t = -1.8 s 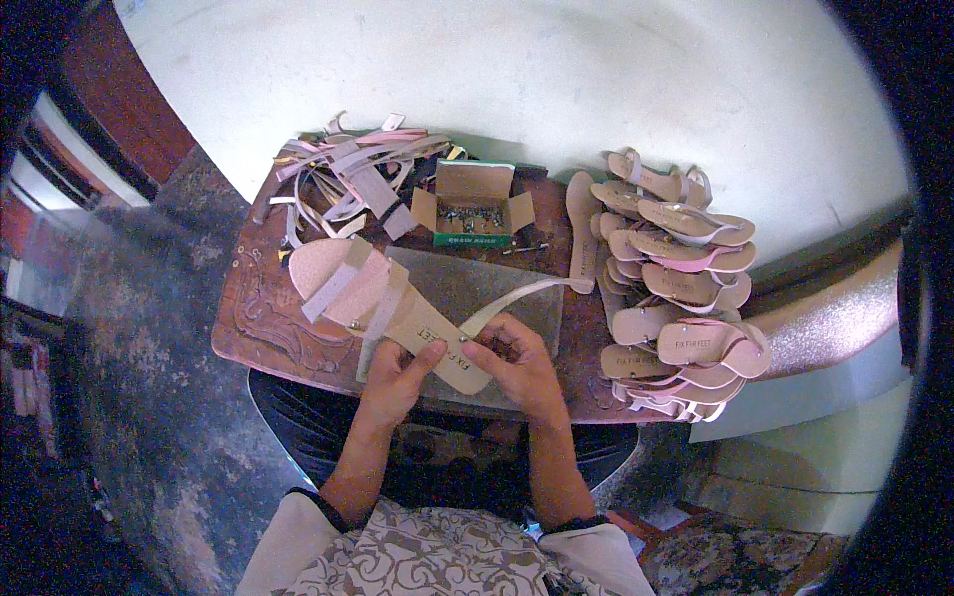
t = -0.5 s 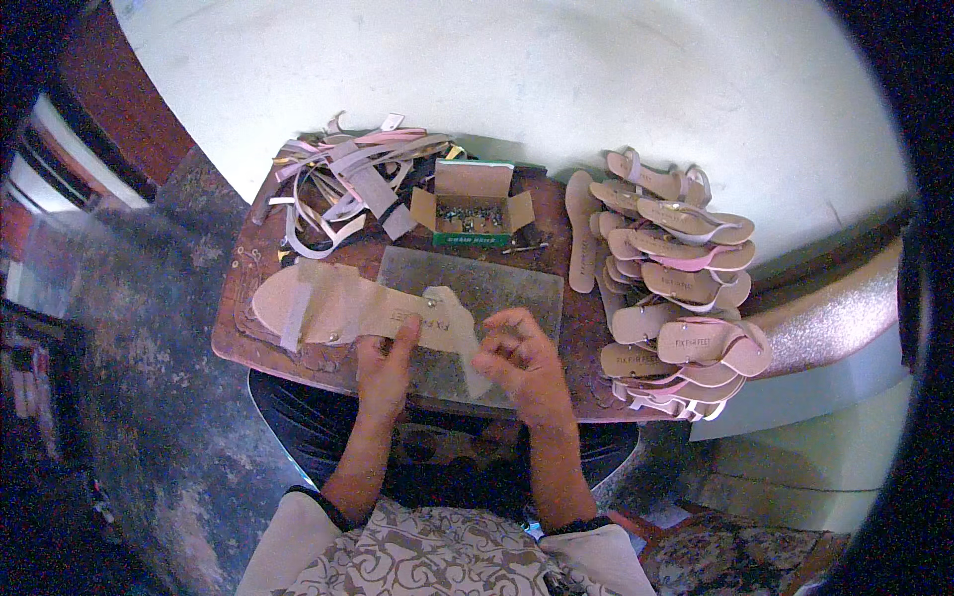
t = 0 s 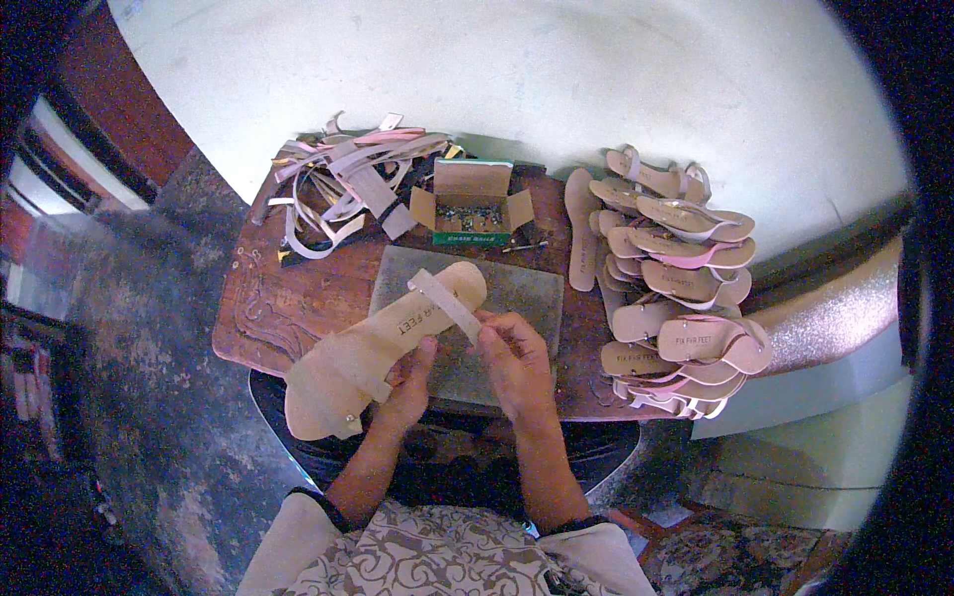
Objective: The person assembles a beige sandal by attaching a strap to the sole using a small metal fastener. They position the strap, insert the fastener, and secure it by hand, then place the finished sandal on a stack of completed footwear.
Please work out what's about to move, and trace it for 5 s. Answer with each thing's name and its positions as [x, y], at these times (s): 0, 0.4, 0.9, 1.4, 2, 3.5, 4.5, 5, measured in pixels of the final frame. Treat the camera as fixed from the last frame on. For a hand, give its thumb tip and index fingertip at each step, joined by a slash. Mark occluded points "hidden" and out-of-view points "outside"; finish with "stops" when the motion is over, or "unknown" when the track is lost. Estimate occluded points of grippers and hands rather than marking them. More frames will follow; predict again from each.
beige strappy sandal: [383, 346] [395, 350] [445, 392] [442, 378] [459, 372] [477, 380] [464, 324] [458, 324]
left hand: [430, 340]/[431, 330] [442, 352]/[447, 330] [399, 355]/[435, 359] [428, 356]/[431, 359] [438, 363]/[442, 350] [456, 384]/[460, 358] [448, 293]/[448, 281] [437, 295]/[437, 285]
right hand: [478, 334]/[476, 334] [481, 330]/[478, 329] [497, 338]/[499, 340] [491, 348]/[498, 342] [489, 356]/[498, 320] [488, 351]/[494, 327] [490, 277]/[489, 262] [478, 225]/[479, 216]

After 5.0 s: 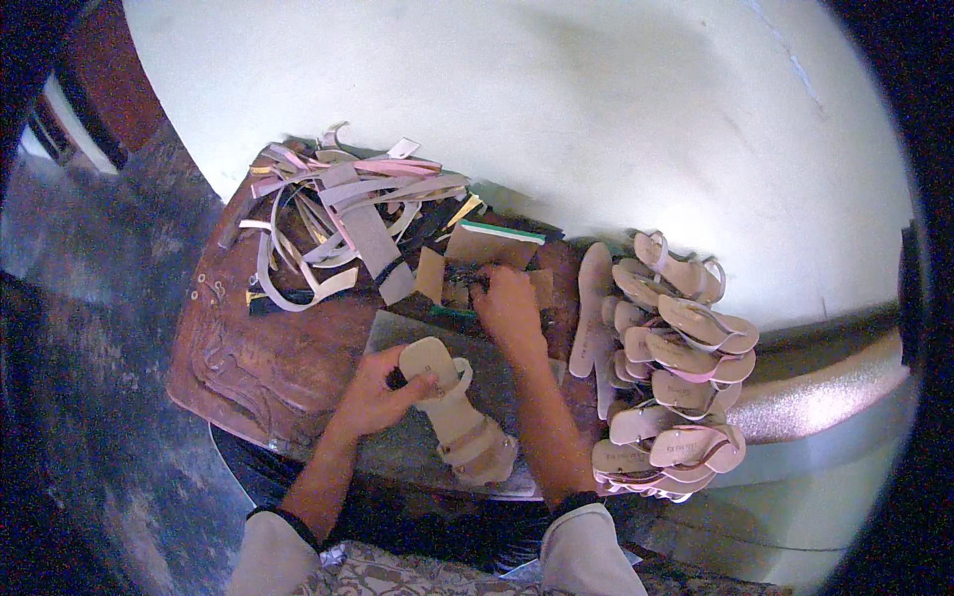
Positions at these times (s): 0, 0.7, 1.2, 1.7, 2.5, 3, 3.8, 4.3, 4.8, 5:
beige strappy sandal: [453, 413] [458, 407] [449, 413] [443, 420] [470, 472] stops
small metal fastener: hidden hidden [487, 290] [495, 339] [488, 446] hidden hidden hidden hidden hidden
left hand: [434, 378]/[432, 362] [443, 373]/[444, 357] [424, 383]/[424, 366] [416, 387]/[417, 370] [448, 442]/[448, 421] stops
right hand: [482, 289]/[483, 277] [493, 294]/[489, 282] [494, 294]/[493, 284] [499, 347]/[504, 339] [478, 461]/[486, 450] [479, 455]/[485, 441] [476, 450]/[479, 443] [472, 445]/[483, 415] [477, 444]/[487, 426] [475, 444]/[488, 426]

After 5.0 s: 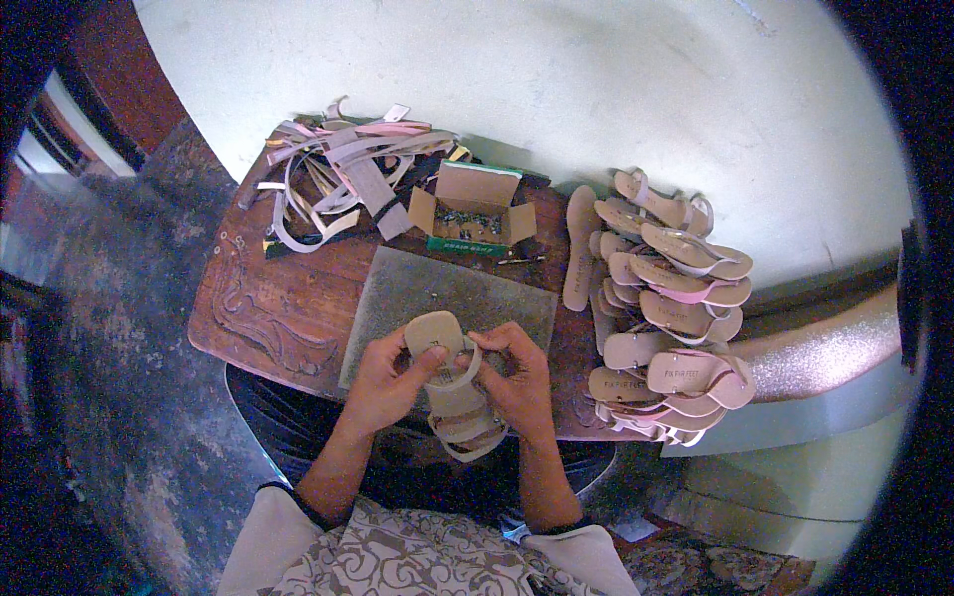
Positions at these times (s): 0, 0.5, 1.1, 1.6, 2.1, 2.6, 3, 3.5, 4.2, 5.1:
beige strappy sandal: [455, 387] [451, 385] [457, 393] [452, 411] [454, 347] [514, 361] [646, 360] [714, 334] stops
left hand: [443, 353]/[442, 334] [441, 353]/[436, 340] [439, 350]/[439, 332] [445, 352]/[449, 341] [396, 293]/[401, 277] [403, 298]/[424, 282] [534, 330]/[539, 301] [653, 332]/[661, 303] [618, 305]/[621, 288] [573, 188]/[565, 186]
right hand: [465, 362]/[476, 342] [460, 356]/[472, 349] [463, 363]/[470, 336] [481, 382]/[483, 346] [536, 384]/[534, 368] [594, 402]/[609, 388] [720, 383]/[728, 381] [764, 342]/[768, 333] [767, 356]/[774, 352] [524, 328]/[561, 317]

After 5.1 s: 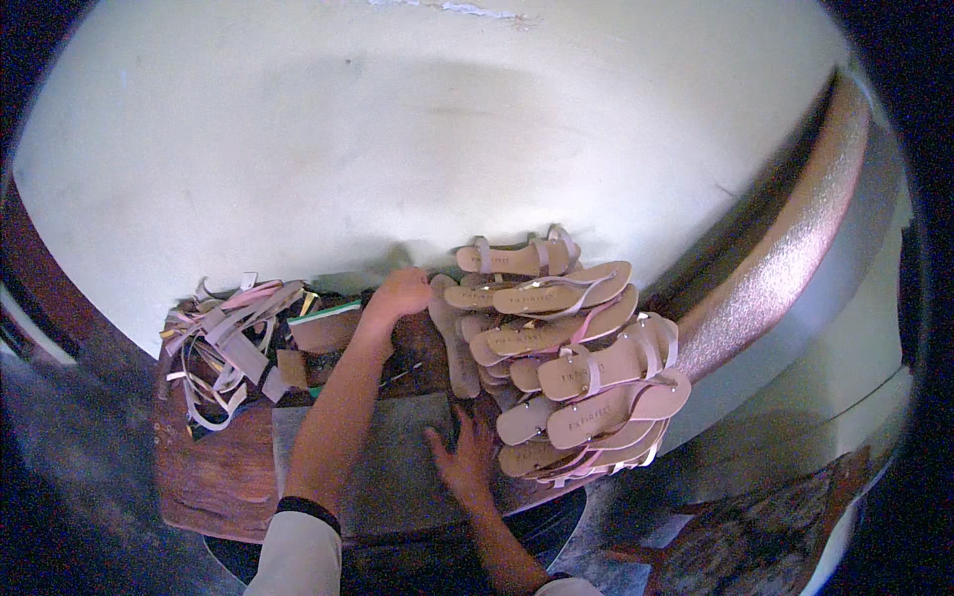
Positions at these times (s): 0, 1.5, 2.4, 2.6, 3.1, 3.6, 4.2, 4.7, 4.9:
beige sandal sole: [452, 334] [352, 440] [356, 478] [359, 477] [336, 483] stops
long beige strap: hidden hidden hidden hidden hidden [230, 329] [216, 348] [246, 435] [309, 433]
left hand: [427, 284]/[421, 284] [294, 431]/[285, 389] [290, 486]/[289, 472] [281, 480]/[282, 467] [233, 405]/[234, 395] [221, 346]/[214, 331] [199, 353]/[197, 350] [230, 446]/[221, 419] [262, 461]/[264, 448]
right hand: [426, 435]/[461, 409] [405, 482]/[418, 445] [420, 486]/[411, 445] [412, 469]/[413, 439] [306, 412]/[303, 396] [246, 328]/[244, 317] [229, 346]/[223, 337] [262, 434]/[258, 423] [308, 443]/[304, 436]

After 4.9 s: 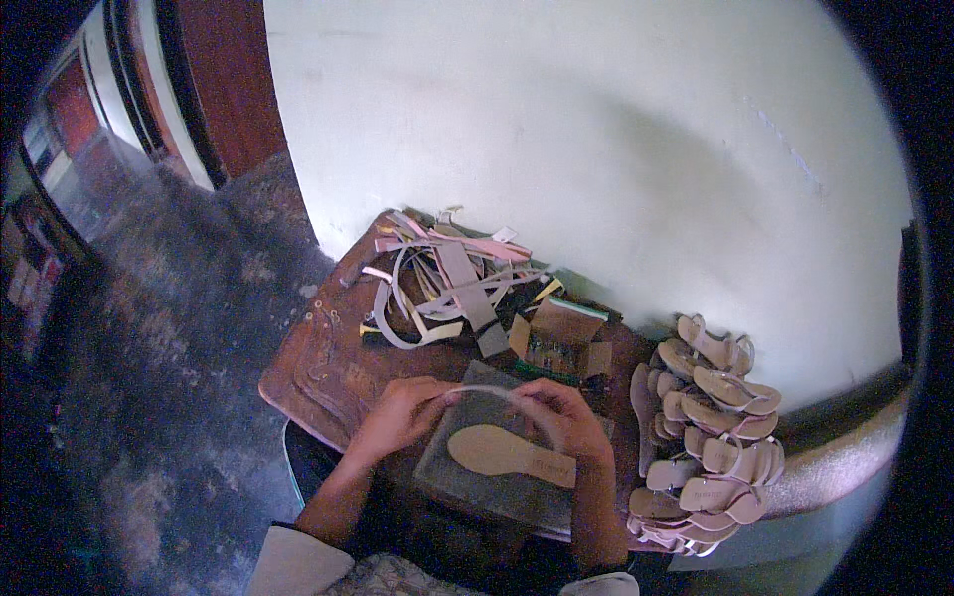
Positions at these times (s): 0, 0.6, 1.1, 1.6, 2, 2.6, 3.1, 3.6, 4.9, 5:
long beige strap: [522, 401] [609, 417] [586, 411] [527, 385] [517, 390] [509, 388] [503, 380] [498, 371] stops
left hand: [456, 402]/[459, 391] [474, 445]/[461, 415] [474, 440]/[473, 426] [477, 438]/[478, 427] [478, 439]/[480, 424] [479, 438]/[483, 421] [471, 433]/[474, 420] [465, 429]/[466, 416] stops
right hand: [517, 409]/[510, 400] [550, 430]/[549, 422] [540, 427]/[539, 419] [502, 419]/[500, 413] [499, 422]/[497, 417] [490, 432]/[492, 417] [551, 371]/[555, 366] [546, 354]/[544, 346] stops

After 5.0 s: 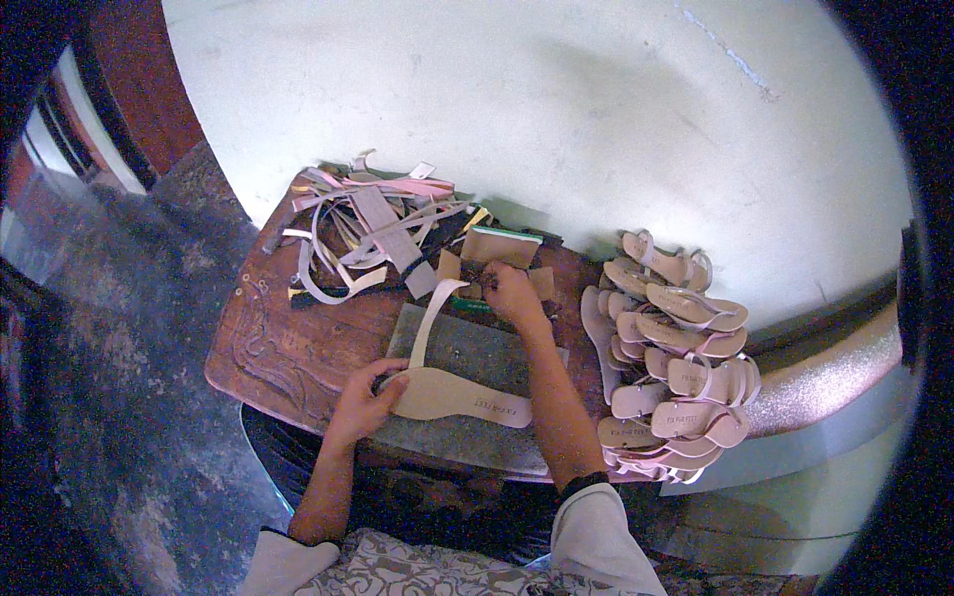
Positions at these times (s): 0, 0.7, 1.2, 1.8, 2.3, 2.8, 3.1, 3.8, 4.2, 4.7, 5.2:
long beige strap: [428, 316] [432, 311] [434, 312] [430, 311] [433, 312] [434, 313] [440, 318] [447, 320] [450, 319] [460, 319] [476, 345]
small metal fastener: hidden hidden hidden hidden [484, 280] [479, 313] [434, 372] [433, 376] [433, 375] [431, 372] hidden
left hand: [406, 381]/[406, 366] [409, 376]/[411, 361] [411, 376]/[412, 359] [406, 378]/[408, 363] [410, 377]/[411, 362] [411, 377]/[413, 360] [415, 380]/[417, 363] [420, 380]/[420, 365] stops
right hand: [489, 289]/[485, 278] [497, 286]/[496, 275] [483, 286]/[484, 276] [486, 281]/[497, 279] [499, 271]/[497, 273] [488, 320]/[486, 311] [444, 380]/[444, 368] [442, 381]/[447, 372] [444, 381]/[449, 373] stops

